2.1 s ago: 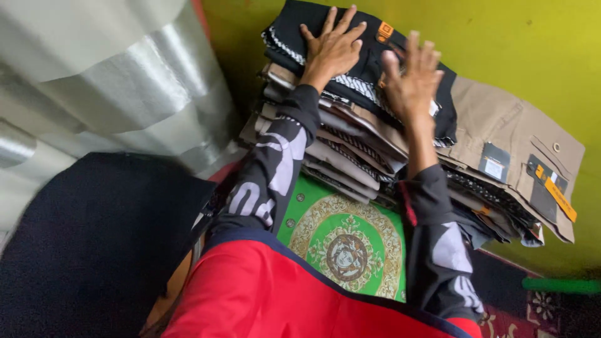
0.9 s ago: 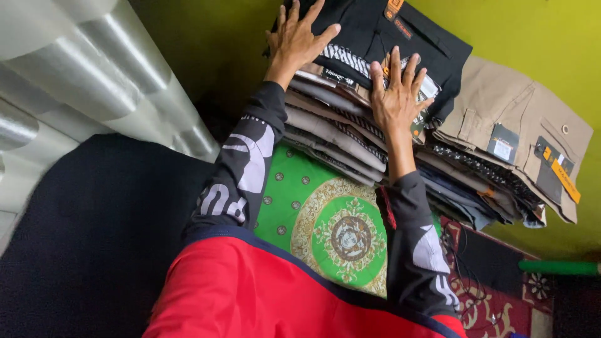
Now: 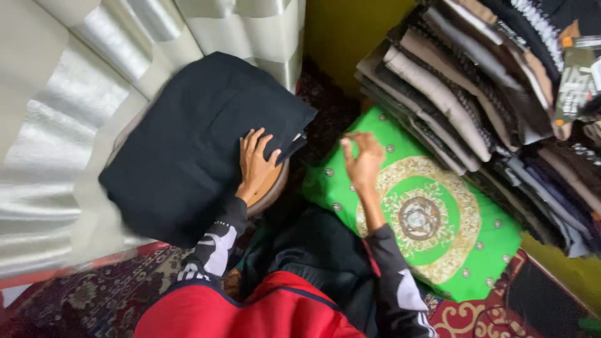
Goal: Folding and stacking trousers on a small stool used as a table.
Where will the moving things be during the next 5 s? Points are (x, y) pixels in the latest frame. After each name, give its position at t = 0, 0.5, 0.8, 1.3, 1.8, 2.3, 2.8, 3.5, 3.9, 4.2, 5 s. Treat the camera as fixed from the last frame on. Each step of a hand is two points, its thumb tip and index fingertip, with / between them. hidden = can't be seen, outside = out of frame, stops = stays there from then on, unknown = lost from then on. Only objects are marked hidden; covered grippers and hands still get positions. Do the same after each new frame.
dark navy trousers: (202, 146) (197, 146) (196, 138) (206, 144) (346, 164) (534, 251) (379, 231) (367, 231) (360, 226) stops
left hand: (278, 150)/(270, 135) (266, 146)/(267, 142) (248, 144)/(244, 149) (233, 191)/(232, 169) (183, 168)/(203, 147) (399, 125)/(424, 131) (303, 198)/(315, 203) (311, 172)/(321, 169) (360, 205)/(375, 187) (358, 204)/(373, 175) (333, 139)/(339, 127)
right hand: (344, 142)/(349, 137) (295, 142)/(299, 134) (310, 114)/(295, 124) (300, 110)/(305, 106) (433, 176)/(457, 152) outside outside/(436, 335) (420, 321)/(426, 317) (407, 258)/(417, 250) (409, 237)/(427, 231) (422, 230)/(440, 226)

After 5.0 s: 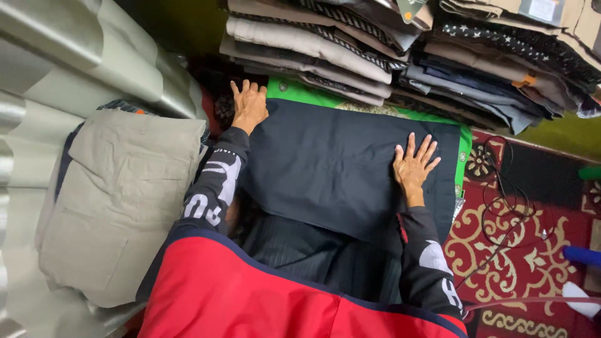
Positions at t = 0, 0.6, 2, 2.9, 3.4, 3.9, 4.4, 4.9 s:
dark navy trousers: (338, 169) (344, 189) (330, 196) (339, 199) (349, 194) (349, 194) (344, 193) (337, 192)
left hand: (263, 108)/(262, 93) (301, 226)/(313, 220) (295, 173)/(296, 144) (296, 176)/(298, 147) (405, 193)/(413, 180) (396, 195)/(410, 192) stops
right hand: (398, 147)/(414, 132) (364, 183)/(353, 170) (366, 162)/(401, 156) (415, 203)/(426, 193) (420, 205)/(430, 194) (429, 186)/(437, 178) (424, 195)/(438, 195) (416, 187)/(429, 190)

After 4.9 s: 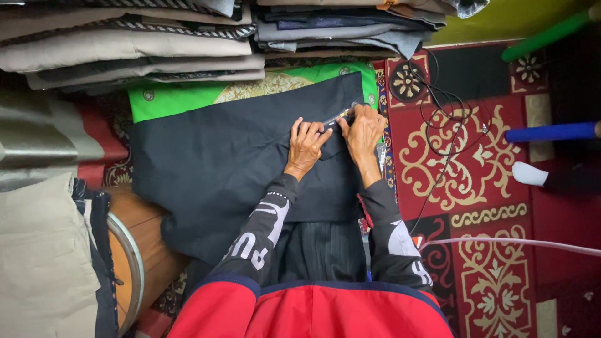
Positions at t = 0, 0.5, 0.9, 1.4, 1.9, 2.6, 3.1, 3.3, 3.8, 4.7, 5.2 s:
dark navy trousers: (258, 161) (259, 162) (261, 164) (261, 165) (262, 166) (258, 165) (260, 165) (263, 167) (263, 167) (261, 174) (248, 171)
left hand: (318, 135)/(330, 129) (317, 141)/(315, 130) (309, 149)/(310, 133) (306, 150)/(307, 132) (308, 151)/(306, 130) (309, 150)/(305, 129) (309, 151)/(304, 127) (310, 151)/(303, 127) (319, 199)/(305, 154) (214, 223)/(200, 188) (232, 240)/(229, 232)
right hand: (338, 118)/(351, 115) (341, 111)/(347, 112) (335, 116)/(340, 115) (311, 128)/(315, 128) (325, 118)/(332, 112) (348, 105)/(355, 105) (350, 106)/(354, 96) (348, 147)/(339, 121) (354, 139)/(343, 115) (346, 101)/(345, 90) (346, 84)/(343, 73)

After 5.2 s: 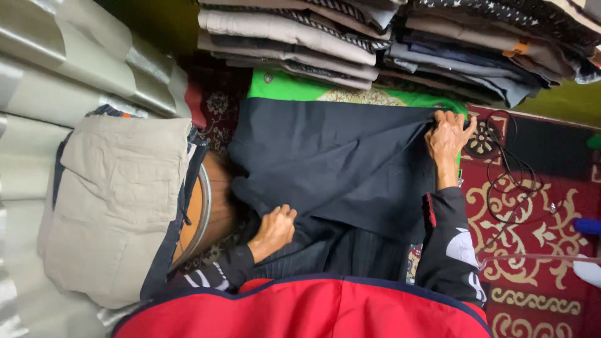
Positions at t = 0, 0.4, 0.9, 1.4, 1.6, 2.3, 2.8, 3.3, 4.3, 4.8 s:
dark navy trousers: (333, 169) (326, 164) (340, 164) (340, 164) (340, 164) (343, 161) (347, 165) (350, 167) (349, 179) (354, 182)
left hand: (292, 226)/(291, 218) (236, 104)/(235, 102) (337, 150)/(336, 128) (326, 142)/(323, 117) (330, 142)/(326, 116) (292, 116)/(289, 103) (256, 130)/(262, 106) (363, 184)/(368, 163) (373, 263)/(396, 231) (379, 260)/(387, 245)
right hand: (435, 130)/(436, 120) (433, 123)/(435, 121) (336, 144)/(339, 124) (348, 147)/(359, 127) (373, 138)/(390, 120) (425, 135)/(447, 129) (452, 149)/(470, 148) (375, 179)/(384, 163) (432, 266)/(442, 270) (448, 245)/(452, 249)

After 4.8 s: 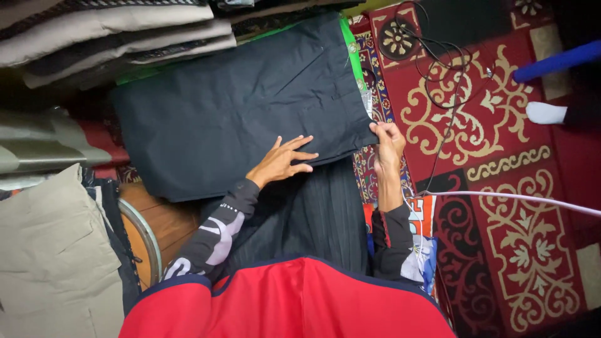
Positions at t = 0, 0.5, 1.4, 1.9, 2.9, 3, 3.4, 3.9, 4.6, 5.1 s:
dark navy trousers: (244, 108) (244, 110) (240, 103) (232, 108) (232, 108) (232, 108) (232, 108) (240, 103) (235, 105) (280, 105)
left hand: (310, 172)/(314, 154) (308, 148)/(310, 148) (299, 175)/(319, 147) (271, 151)/(262, 125) (245, 91)/(214, 73) (239, 113)/(209, 96) (167, 134)/(128, 135) (149, 149)/(139, 158) (166, 156)/(146, 133) (230, 153)/(223, 133)
right hand: (373, 125)/(378, 128) (370, 141)/(371, 145) (335, 165)/(328, 160) (284, 122)/(288, 99) (274, 106)/(280, 82) (274, 107)/(278, 83) (260, 111)/(262, 88) (197, 126)/(189, 100) (175, 98)/(178, 84) (242, 125)/(250, 103)

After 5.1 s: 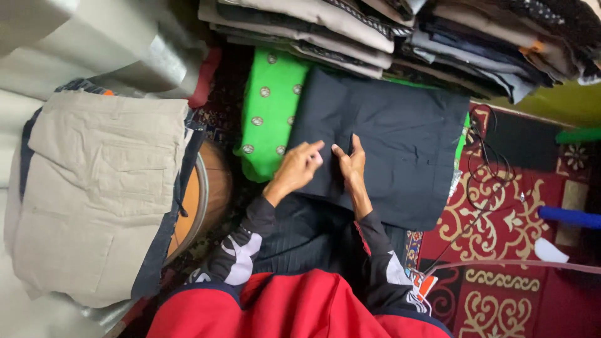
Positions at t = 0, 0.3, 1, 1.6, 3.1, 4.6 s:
dark navy trousers: (376, 148) (377, 148) (377, 148) (377, 148) (406, 156) (390, 156)
left hand: (322, 164)/(324, 145) (324, 137)/(329, 119) (343, 111)/(332, 81) (332, 158)/(324, 130) (388, 168)/(388, 150) (408, 174)/(417, 140)
right hand: (335, 145)/(349, 131) (341, 147)/(357, 132) (352, 152)/(367, 141) (352, 154)/(369, 141) (383, 193)/(394, 176) (414, 210)/(416, 209)

